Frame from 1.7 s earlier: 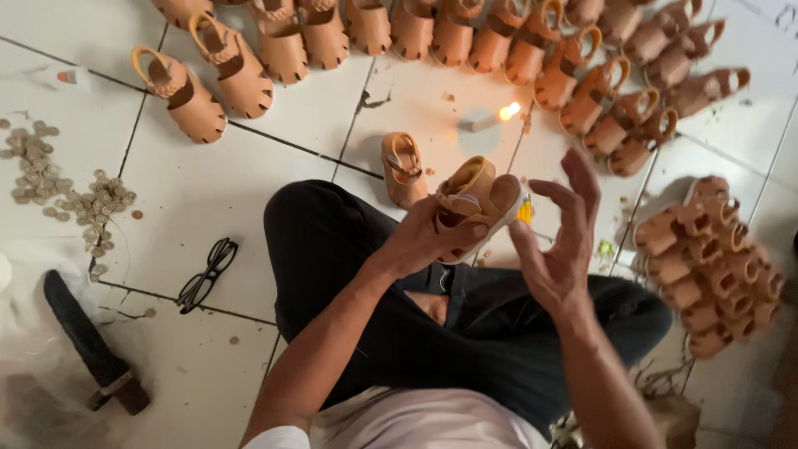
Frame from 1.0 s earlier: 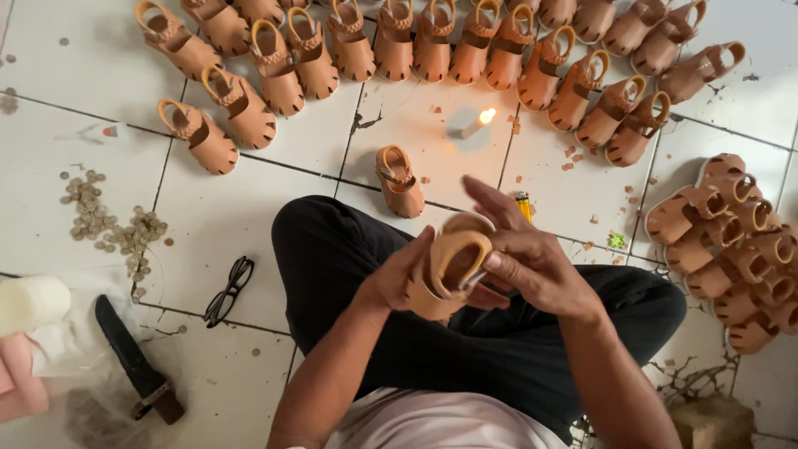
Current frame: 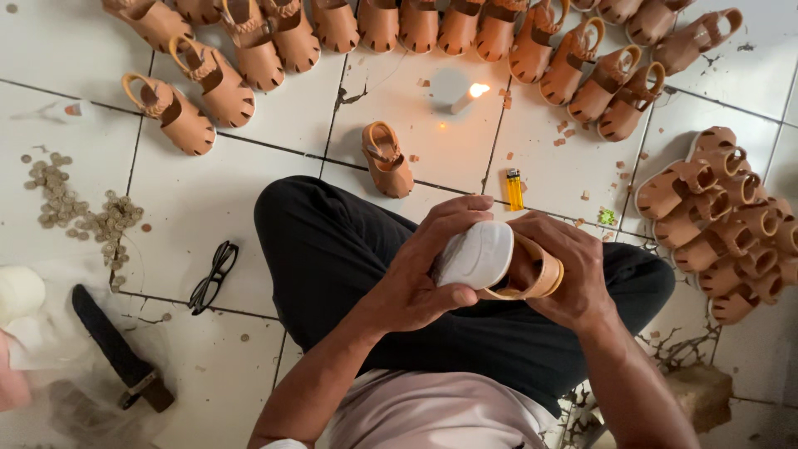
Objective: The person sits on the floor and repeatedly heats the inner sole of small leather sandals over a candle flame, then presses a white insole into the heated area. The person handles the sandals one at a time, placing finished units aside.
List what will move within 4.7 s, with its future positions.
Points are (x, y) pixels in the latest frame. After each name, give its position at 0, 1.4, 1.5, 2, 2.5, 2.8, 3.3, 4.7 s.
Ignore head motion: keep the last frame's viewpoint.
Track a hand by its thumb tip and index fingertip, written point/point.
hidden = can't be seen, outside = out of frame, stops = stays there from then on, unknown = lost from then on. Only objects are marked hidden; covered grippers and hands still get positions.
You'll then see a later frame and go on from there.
small tan leather sandal: (499, 261) (545, 163) stops
small tan leather sandal: (387, 160) (426, 191) (449, 220) (454, 227) (450, 254) (460, 258) (465, 252) (504, 223)
left hand: (476, 303)/(484, 222) (420, 189)/(409, 174) (433, 201)/(426, 176) (421, 225)/(430, 189) (452, 230)/(441, 199) (478, 268)/(448, 203) (467, 248)/(449, 203) (514, 240)/(506, 238)
right hand: (494, 272)/(506, 235) (473, 242)/(487, 187) (450, 255)/(461, 193) (458, 265)/(481, 214) (475, 267)/(482, 232) (480, 257)/(492, 237) (484, 248)/(497, 224) (545, 213)/(545, 219)

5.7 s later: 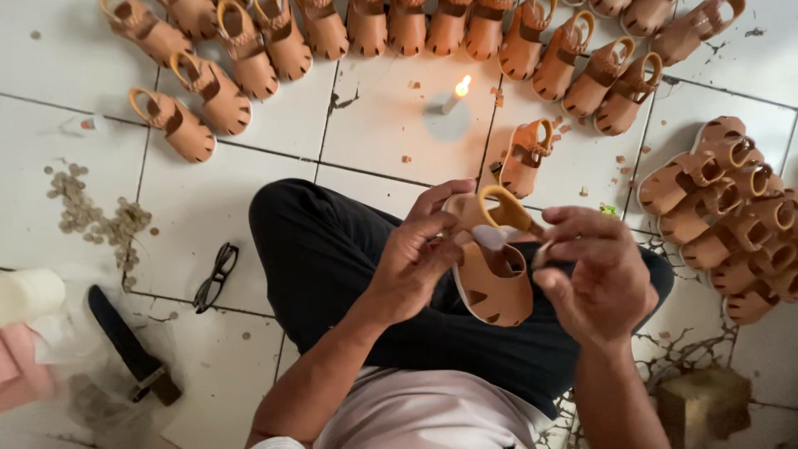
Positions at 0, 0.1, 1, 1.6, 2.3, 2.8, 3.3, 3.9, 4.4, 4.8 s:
small tan leather sandal: (491, 257) (491, 257) (491, 256) (490, 253) (472, 204) (467, 231) (465, 243) (485, 231) (549, 172) (553, 59)
left hand: (465, 240)/(472, 240) (475, 246)/(478, 249) (489, 259)/(493, 253) (494, 259)/(489, 253) (452, 206)/(467, 207) (446, 204)/(451, 211) (441, 208)/(458, 203) (456, 248)/(461, 200) (499, 202)/(491, 168) (426, 100)/(425, 75)
right hand: (538, 264)/(556, 250) (514, 275)/(542, 259) (508, 268)/(517, 257) (506, 270)/(512, 250) (465, 243)/(477, 228) (511, 234)/(508, 198) (505, 236)/(453, 231) (533, 243)/(473, 235) (533, 205)/(537, 183) (557, 110)/(571, 90)

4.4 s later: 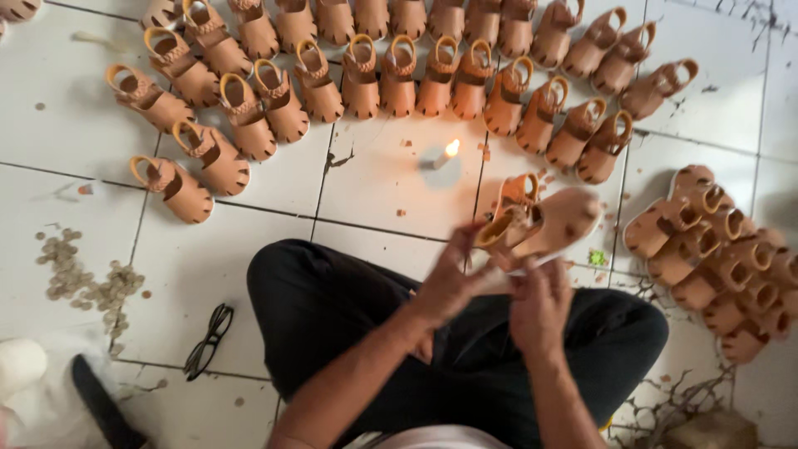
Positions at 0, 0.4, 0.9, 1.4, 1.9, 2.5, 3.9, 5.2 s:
small tan leather sandal: (539, 228) (534, 126) (488, 99) (489, 105) (483, 107) (491, 130) (463, 121) (460, 236)
left hand: (494, 258)/(483, 223) (418, 161)/(415, 137) (430, 163)/(431, 136) (433, 162)/(434, 135) (436, 164)/(434, 135) (419, 157)/(415, 125) (404, 162)/(434, 178) (447, 239)/(459, 214)
right hand: (526, 260)/(528, 238) (541, 172)/(553, 153) (497, 129)/(521, 102) (499, 137)/(521, 112) (490, 139)/(512, 111) (508, 155)/(524, 133) (490, 115)/(495, 133) (478, 236)/(484, 225)

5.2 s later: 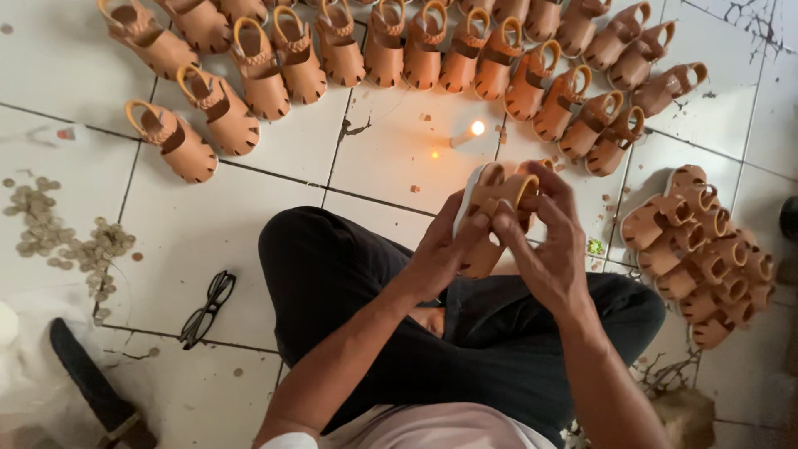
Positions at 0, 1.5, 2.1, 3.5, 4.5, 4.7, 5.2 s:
small tan leather sandal: (524, 197) (524, 197) (524, 197) (504, 311) (641, 291) (726, 245) (740, 202)
small tan leather sandal: (491, 215) (483, 374) (460, 402) (416, 314) (655, 217) (775, 193) (786, 158)
left hand: (480, 217)/(488, 193) (473, 291)/(516, 343) (461, 332)/(482, 359) (429, 274)/(450, 276) (568, 335)/(554, 284) (541, 344)/(541, 290) (535, 292)/(545, 288)
right hand: (512, 216)/(516, 205) (544, 380)/(534, 335) (522, 404)/(504, 361) (527, 350)/(500, 292) (649, 282)/(676, 261) (760, 223)/(776, 229) (760, 172)/outside

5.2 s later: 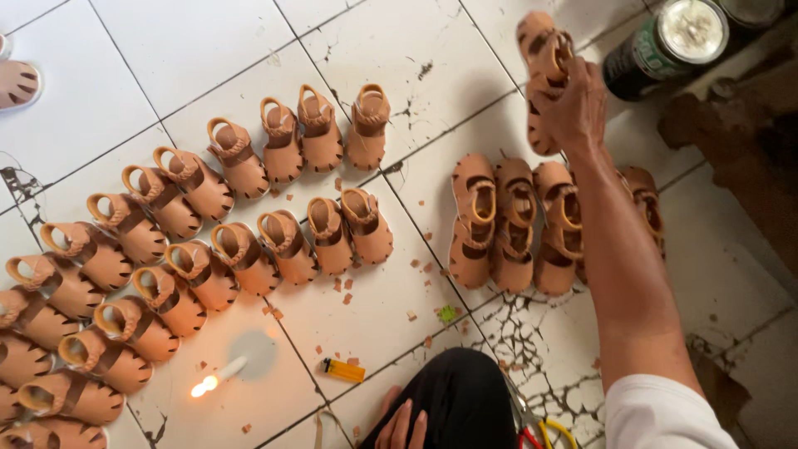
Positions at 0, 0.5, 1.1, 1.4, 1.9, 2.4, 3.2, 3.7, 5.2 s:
small tan leather sandal: (547, 120) (564, 120) stops
small tan leather sandal: (541, 45) (568, 58) stops
pair of tan leather sandals: (643, 210) (639, 217) (633, 227) (626, 191) (521, 83) (519, 91) stops
pair of tan leather sandals: (473, 221) (473, 221) (473, 221) (473, 221) (473, 221) (473, 221) (466, 111) (469, 96) (469, 96)
pair of tan leather sandals: (515, 224) (515, 224) (515, 224) (515, 224) (515, 224) (515, 224) (515, 224) (514, 223) (483, 226)
left hand: (423, 412)/(425, 404) (422, 409)/(423, 405) outside/(411, 418) (420, 427)/(421, 415) (423, 404)/(421, 395) outside/(418, 415) (415, 413)/(416, 395) outside/(416, 412) outside/(414, 409)
right hand: (528, 86)/(558, 52) (580, 103)/(606, 66) (627, 242)/(660, 215) (632, 194)/(667, 166) (511, 74)/(528, 32) (595, 245)/(617, 237) (457, 115)/(472, 92) (498, 231)/(519, 216) (576, 234)/(608, 204)

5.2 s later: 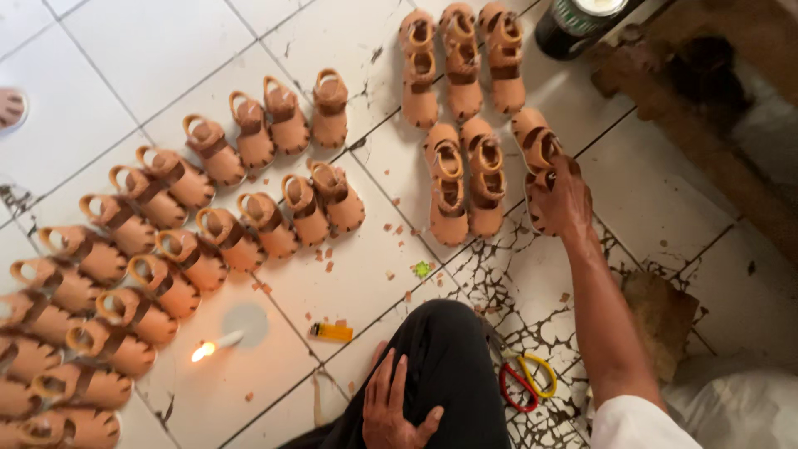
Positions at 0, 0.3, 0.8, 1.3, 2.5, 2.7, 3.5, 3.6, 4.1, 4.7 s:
pair of tan leather sandals: (540, 170) (520, 169) stops
small tan leather sandal: (304, 211) (304, 211) (304, 211) (303, 215) outside (318, 419) (244, 408) (242, 406) (244, 397) (255, 385)
small tan leather sandal: (337, 197) (337, 197) (337, 197) (332, 190) (324, 370) (322, 368) (262, 326) (252, 316) (241, 318) (240, 310)
left hand: (436, 400)/(403, 358) (438, 403)/(401, 357) (445, 404)/(411, 353) (427, 395)/(391, 347) outside/(266, 446) (264, 410)/(294, 386) (179, 414)/(217, 388) (183, 413)/(210, 386) (193, 407)/(212, 383) (202, 396)/(223, 374)
right hand: (527, 181)/(551, 149) (511, 181)/(529, 150) (418, 183)/(415, 164) (300, 207)/(283, 191) (314, 390)/(342, 352) (293, 417)/(318, 378) (245, 360)/(236, 316) (238, 353)/(232, 310) (219, 364)/(217, 312) (220, 357)/(220, 305)

